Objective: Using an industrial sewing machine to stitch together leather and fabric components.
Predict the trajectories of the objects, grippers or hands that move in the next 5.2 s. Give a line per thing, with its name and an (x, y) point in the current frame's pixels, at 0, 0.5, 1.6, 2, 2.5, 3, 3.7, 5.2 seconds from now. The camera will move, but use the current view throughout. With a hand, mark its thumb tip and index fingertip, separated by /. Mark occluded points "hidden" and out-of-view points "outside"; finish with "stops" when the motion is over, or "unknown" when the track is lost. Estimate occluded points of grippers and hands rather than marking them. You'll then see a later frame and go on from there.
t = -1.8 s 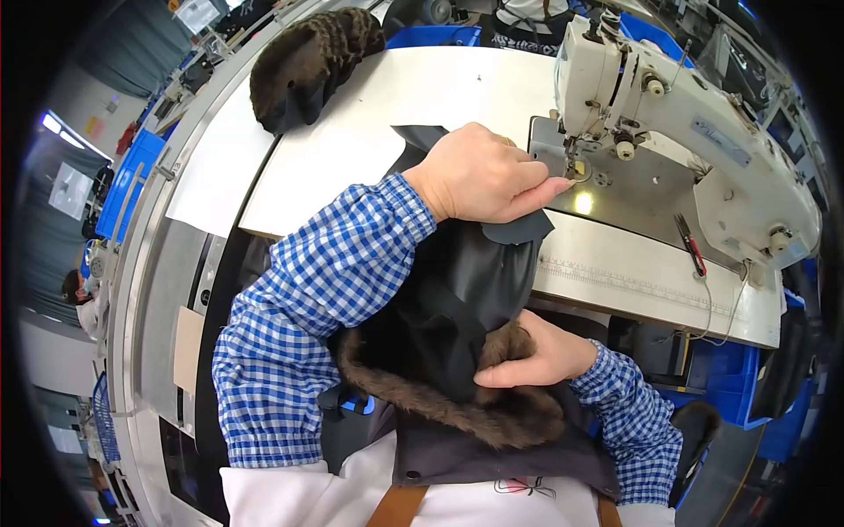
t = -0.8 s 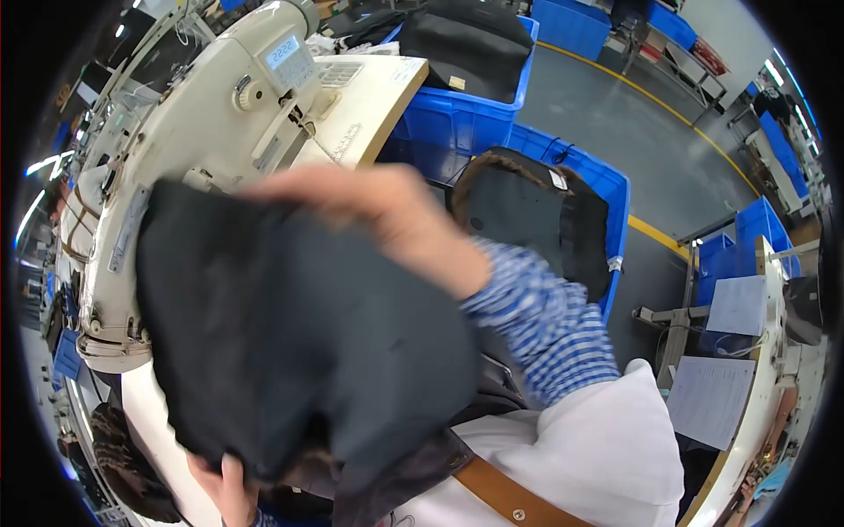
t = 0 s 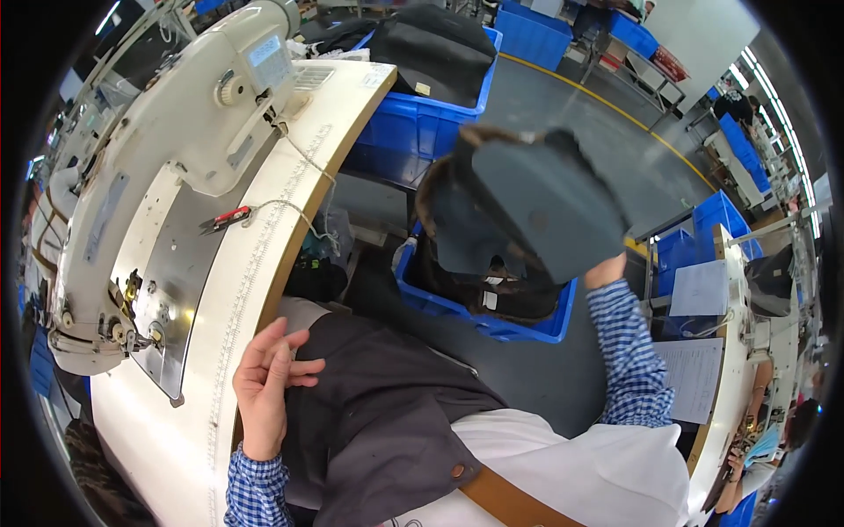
dark hood with brown fur trim: (541, 204) (614, 192) (431, 213) stops
brown fur hood lining with black fabric band: (112, 501) (112, 501) (112, 501) (112, 499) (111, 481) (123, 482) (157, 484) (185, 515)
left hand: (282, 350)/(282, 318) (290, 363)/(299, 344) (283, 402)/(266, 380) (125, 487)/(124, 501) (128, 488)/(120, 489) unknown
right hand: (614, 226)/(597, 212) (689, 187)/(676, 182) (506, 228)/(502, 188) (434, 224)/(423, 201) (300, 395)/(283, 389) (198, 451)/(203, 457) (220, 473)/(209, 461) (257, 441)/(237, 461)

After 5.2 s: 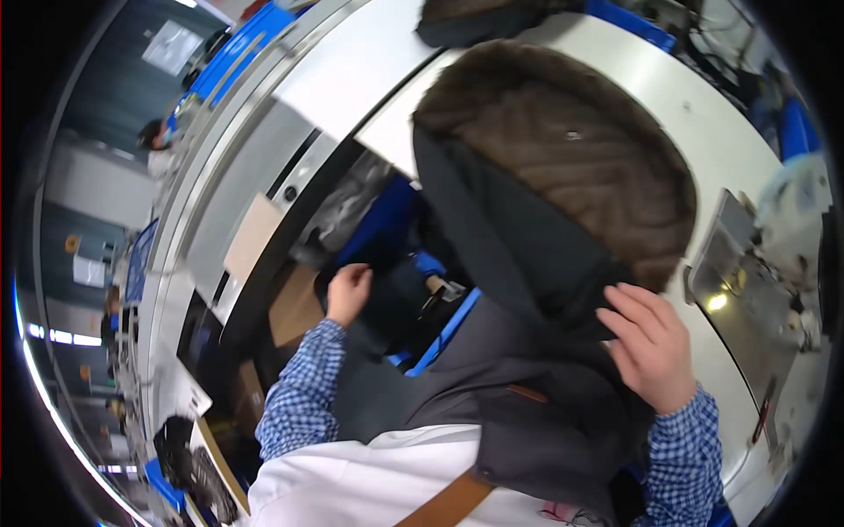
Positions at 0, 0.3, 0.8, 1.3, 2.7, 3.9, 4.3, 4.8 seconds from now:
brown fur hood lining with black fabric band: (554, 184) (516, 186) (519, 198) (519, 202) (707, 234) (654, 374) (659, 381) (649, 373)
dark grey and black fabric hood shell: (382, 300) (357, 299) (357, 302) (358, 298) (563, 289) (626, 270) (638, 278) (624, 278)
left hand: (361, 269)/(358, 265) (410, 328)/(400, 321) (401, 351)/(391, 331) (394, 333)/(386, 329) (596, 290)/(630, 246) (636, 240)/(644, 215) (633, 255)/(653, 231) (626, 250)/(635, 222)
right hand: (611, 344)/(603, 314) (629, 343)/(613, 313) (650, 346)/(627, 313) (650, 341)/(627, 311) (613, 377)/(611, 362) (663, 225)/(644, 244) (642, 236)/(631, 242) (630, 266)/(621, 249)

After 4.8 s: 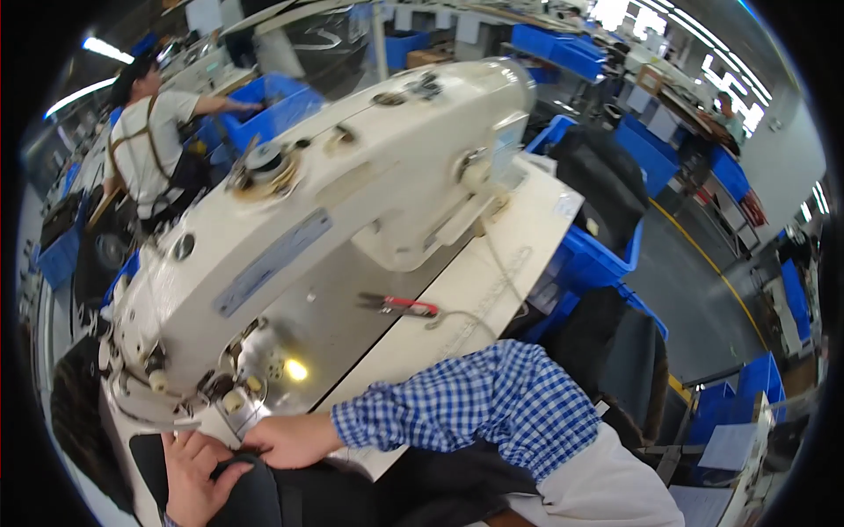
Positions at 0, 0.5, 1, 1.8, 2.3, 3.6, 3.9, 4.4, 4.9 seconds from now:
brown fur hood lining with black fabric band: (323, 498) (258, 445) (264, 447) (170, 504) stops
dark grey and black fabric hood shell: (257, 498) (268, 513) (268, 518) (277, 517) stops
left hand: (250, 469)/(227, 462) (255, 470)/(245, 464) (265, 470)/(255, 467) (283, 466)/(274, 459) (285, 471)/(280, 462) (278, 471)/(271, 466) (280, 473)/(271, 469) (273, 463)/(264, 464) (273, 464)/(265, 461)
right hand: (263, 465)/(255, 461) (284, 458)/(283, 462) (308, 465)/(281, 465) (296, 461)/(291, 465) (300, 461)/(291, 465) (283, 441)/(301, 457) (295, 458)/(301, 459) (308, 458)/(304, 460) (309, 463)/(326, 453)

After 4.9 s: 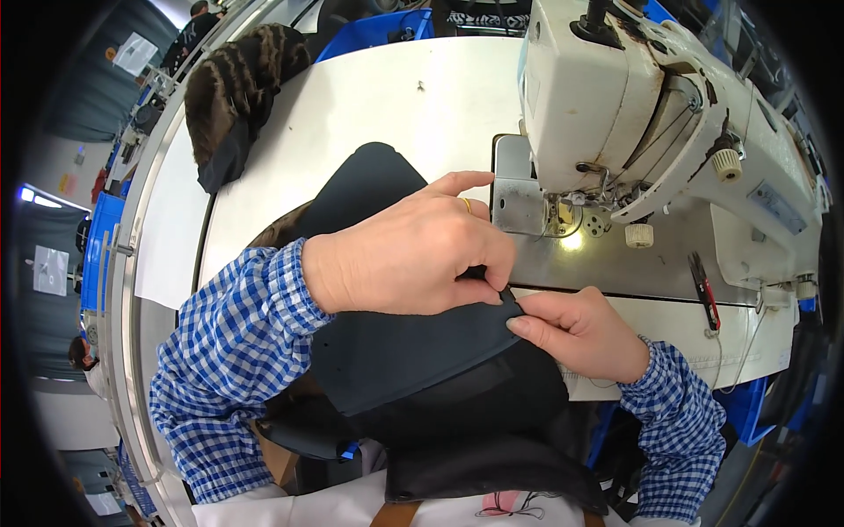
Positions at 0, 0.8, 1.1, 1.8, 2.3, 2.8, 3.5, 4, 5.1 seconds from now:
brown fur hood lining with black fabric band: (277, 231) (273, 364) (292, 155) (289, 178) (296, 196) (309, 165) (313, 118) (333, 160) (308, 162)
dark grey and black fabric hood shell: (415, 343) (422, 299) (419, 279) (435, 278) (458, 279) (464, 262) (439, 257) (427, 209) (389, 227)
left hand: (485, 297)/(486, 290) (485, 228)/(488, 220) (496, 233)/(503, 222) (510, 207)/(514, 198) (523, 210)/(536, 197) (542, 192)/(570, 150) (437, 117)/(451, 74) (484, 273)/(495, 242) (473, 271)/(493, 240)
right hand: (514, 329)/(535, 334) (505, 281)/(501, 270) (515, 279)/(509, 274) (531, 262)/(535, 290) (541, 261)/(555, 289) (556, 243)/(573, 288) (522, 310)/(548, 349) (547, 297)/(536, 266) (533, 317)/(535, 299)

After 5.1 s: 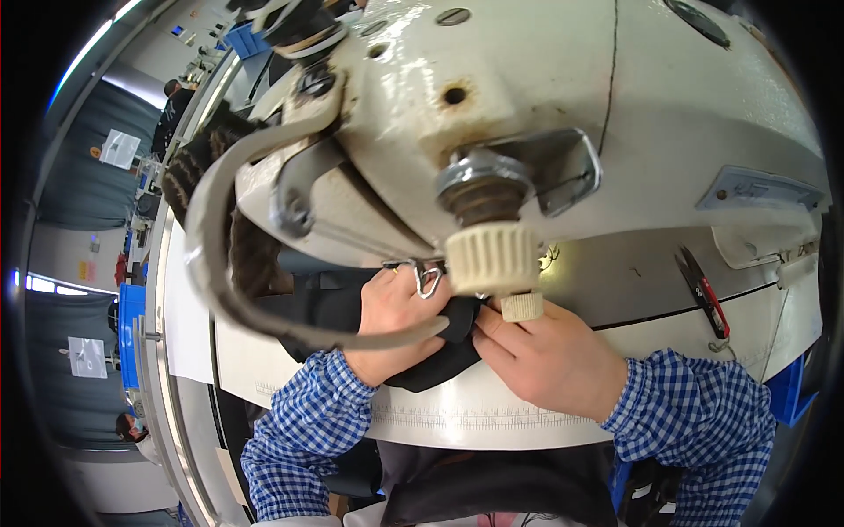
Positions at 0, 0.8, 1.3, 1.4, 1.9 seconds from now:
brown fur hood lining with black fabric band: (257, 263) (275, 298) (274, 249) (251, 262) hidden
dark grey and black fabric hood shell: (343, 300) (321, 328) (359, 305) (296, 314) (314, 326)
left hand: (442, 319)/(450, 287) (449, 341)/(478, 299) (469, 326)/(486, 290) (448, 334)/(472, 300) (451, 331)/(477, 285)
right hand: (501, 360)/(497, 343) (514, 368)/(517, 356) (526, 369)/(523, 355) (518, 370)/(521, 361) (519, 359)/(522, 345)

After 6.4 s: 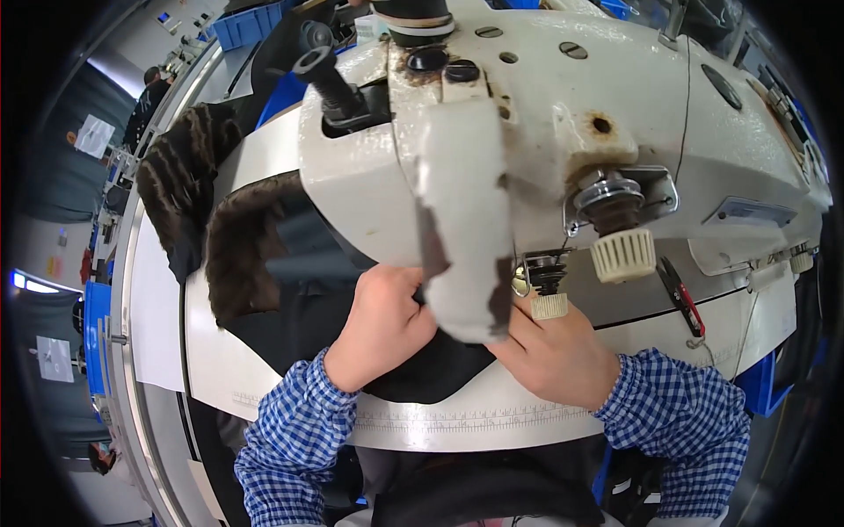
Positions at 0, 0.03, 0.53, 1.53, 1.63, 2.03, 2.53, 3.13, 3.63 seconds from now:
brown fur hood lining with black fabric band: (251, 257) (251, 257) (248, 255) (247, 263) (247, 263) (232, 295) (242, 293) (257, 290) (255, 289)
dark grey and black fabric hood shell: (330, 296) (330, 296) (348, 293) (345, 301) (342, 303) (338, 335) (323, 327) (332, 323) (328, 318)
left hand: (436, 293)/(436, 277) (433, 295)/(433, 279) (446, 335)/(479, 288) (451, 327)/(468, 289) (450, 328)/(467, 291) (464, 343)/(467, 293) (432, 299)/(434, 281) (426, 293)/(426, 276) (428, 294)/(429, 274)
right hand: (505, 346)/(493, 324) (505, 345)/(496, 325) (512, 334)/(513, 319) (509, 343)/(510, 335) (502, 354)/(503, 348) (499, 403)/(477, 394) (491, 392)/(481, 369) (482, 389)/(479, 366) (484, 392)/(477, 363)

